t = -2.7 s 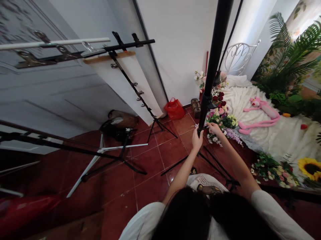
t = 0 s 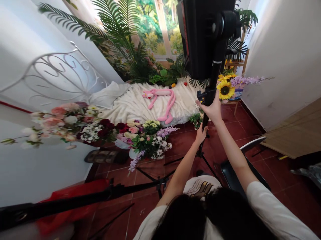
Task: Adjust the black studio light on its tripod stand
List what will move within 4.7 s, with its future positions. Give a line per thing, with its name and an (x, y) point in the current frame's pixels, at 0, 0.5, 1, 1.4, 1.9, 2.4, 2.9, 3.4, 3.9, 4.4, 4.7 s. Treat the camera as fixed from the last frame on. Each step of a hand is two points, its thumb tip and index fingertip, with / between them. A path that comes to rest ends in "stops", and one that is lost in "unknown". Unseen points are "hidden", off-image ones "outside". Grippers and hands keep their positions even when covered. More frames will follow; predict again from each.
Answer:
black LED studio light on tripod stand: (211, 50) (203, 85) (203, 96) (202, 94) (201, 94) (201, 94) (199, 101) stops
black dome reflector lamp on tripod stand: (55, 205) (55, 205) (55, 205) (55, 205) (55, 205) (55, 205) (55, 205) (55, 205) outside outside outside
right hand: (197, 102)/(208, 90) (199, 121)/(204, 111) (199, 127)/(204, 117) (207, 137)/(210, 133) (209, 133)/(209, 140) (207, 139)/(211, 140) (188, 146)/(191, 145) (121, 172)/(124, 175) (105, 185)/(115, 178) (113, 183)/(108, 180) (105, 182)/(102, 180)

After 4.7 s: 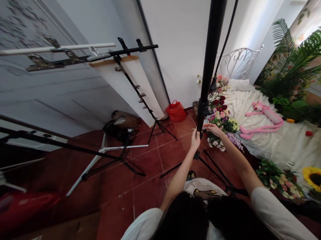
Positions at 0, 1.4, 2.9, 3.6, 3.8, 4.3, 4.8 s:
black dome reflector lamp on tripod stand: (207, 73) (209, 76) (209, 75) (198, 119) stops
left hand: (197, 130)/(200, 130) (203, 135)/(200, 130) (203, 135)/(199, 132) (234, 167)/(231, 169) (259, 180)/(258, 180) (294, 210)/(287, 208) (295, 211)/(283, 205)
right hand: (204, 129)/(204, 126) (194, 135)/(197, 126) unknown

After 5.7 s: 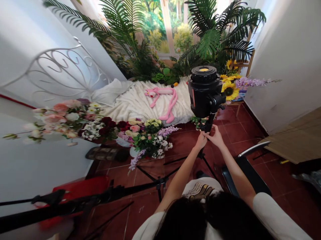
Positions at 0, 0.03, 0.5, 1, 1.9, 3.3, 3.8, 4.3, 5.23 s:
black LED studio light on tripod stand: (206, 95) (206, 94) (214, 64) (214, 54) (212, 56) (187, 154) stops
black dome reflector lamp on tripod stand: (50, 213) (50, 213) (50, 213) (50, 213) (50, 213) (50, 213) outside outside outside
left hand: (208, 132)/(208, 133) (208, 133)/(208, 133) (208, 132)/(208, 129) (208, 131)/(208, 129) (208, 131)/(208, 130) (112, 204)/(112, 203) (105, 194)/(109, 186) (107, 192)/(110, 185) (105, 195)/(108, 185)
right hand: (205, 133)/(210, 127) (203, 132)/(208, 127) (202, 118)/(203, 118) (209, 124)/(212, 119) (210, 140)/(215, 143) (165, 158)/(170, 157) (117, 173)/(125, 172) (99, 188)/(113, 182) (113, 181)/(110, 182)

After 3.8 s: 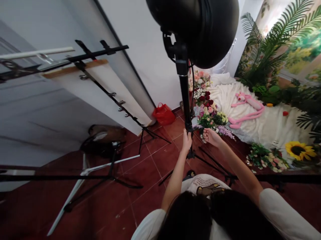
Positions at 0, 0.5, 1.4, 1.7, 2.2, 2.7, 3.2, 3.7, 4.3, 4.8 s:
black dome reflector lamp on tripod stand: (183, 70) (187, 68) (186, 68) (186, 69) (185, 69) (189, 52) (186, 67) (187, 68) (189, 70) (190, 118)
left hand: (189, 131)/(190, 129) (189, 131)/(190, 128) (189, 131)/(190, 128) (189, 131)/(190, 128) (189, 131)/(190, 128) (190, 132)/(189, 128) (190, 132)/(189, 128) (190, 132)/(190, 129) (190, 132)/(190, 128) (197, 147)/(196, 147)
right hand: (203, 128)/(206, 132) (189, 125)/(194, 129) (196, 129)/(194, 128) (196, 129)/(194, 128) (187, 135)/(190, 129) unknown

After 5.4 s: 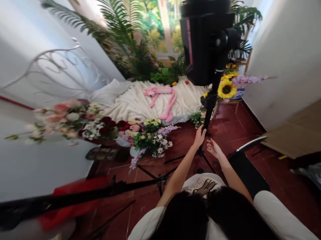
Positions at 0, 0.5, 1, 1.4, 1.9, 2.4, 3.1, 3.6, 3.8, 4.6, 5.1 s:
black LED studio light on tripod stand: (208, 50) (213, 49) (212, 51) (210, 52) (210, 51) (205, 87) (204, 92) (204, 92) (203, 92) (193, 110) (193, 110)
left hand: (205, 129)/(205, 127) (207, 127)/(207, 127) (207, 127)/(206, 126) (207, 128)/(207, 127) (207, 127)/(206, 125) (207, 129)/(206, 125) (207, 128)/(208, 127) (208, 128)/(207, 129) (208, 127)/(207, 128) (173, 157)/(173, 154) (118, 196)/(122, 193)
right hand: (208, 138)/(207, 141) (210, 132)/(210, 138) (208, 132)/(212, 138) (211, 126)/(219, 123) (201, 98)/(206, 92) (201, 120)/(206, 115) (208, 129)/(211, 124) (210, 133)/(211, 139) (210, 135)/(213, 138) (189, 145)/(192, 145) (140, 168)/(143, 166)

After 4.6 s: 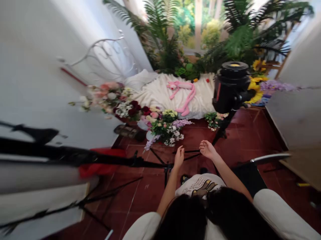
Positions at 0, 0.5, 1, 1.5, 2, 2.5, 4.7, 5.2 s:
black dome reflector lamp on tripod stand: (60, 155) (60, 155) (33, 99) (33, 98) (34, 96) (22, 98) (38, 96) (37, 96)
left hand: (183, 149)/(183, 146) (134, 170)/(137, 168) (128, 160)/(132, 155) (129, 160)/(132, 156) (129, 160)/(133, 156) (129, 160)/(132, 156) (132, 159)/(131, 156) (132, 159)/(131, 156)
right hand: (201, 142)/(204, 142) (155, 151)/(158, 150) (130, 151)/(136, 152) (135, 153)/(134, 151) (124, 147)/(124, 147) (64, 179)/(41, 162) (126, 154)/(134, 150) (129, 154)/(134, 149)

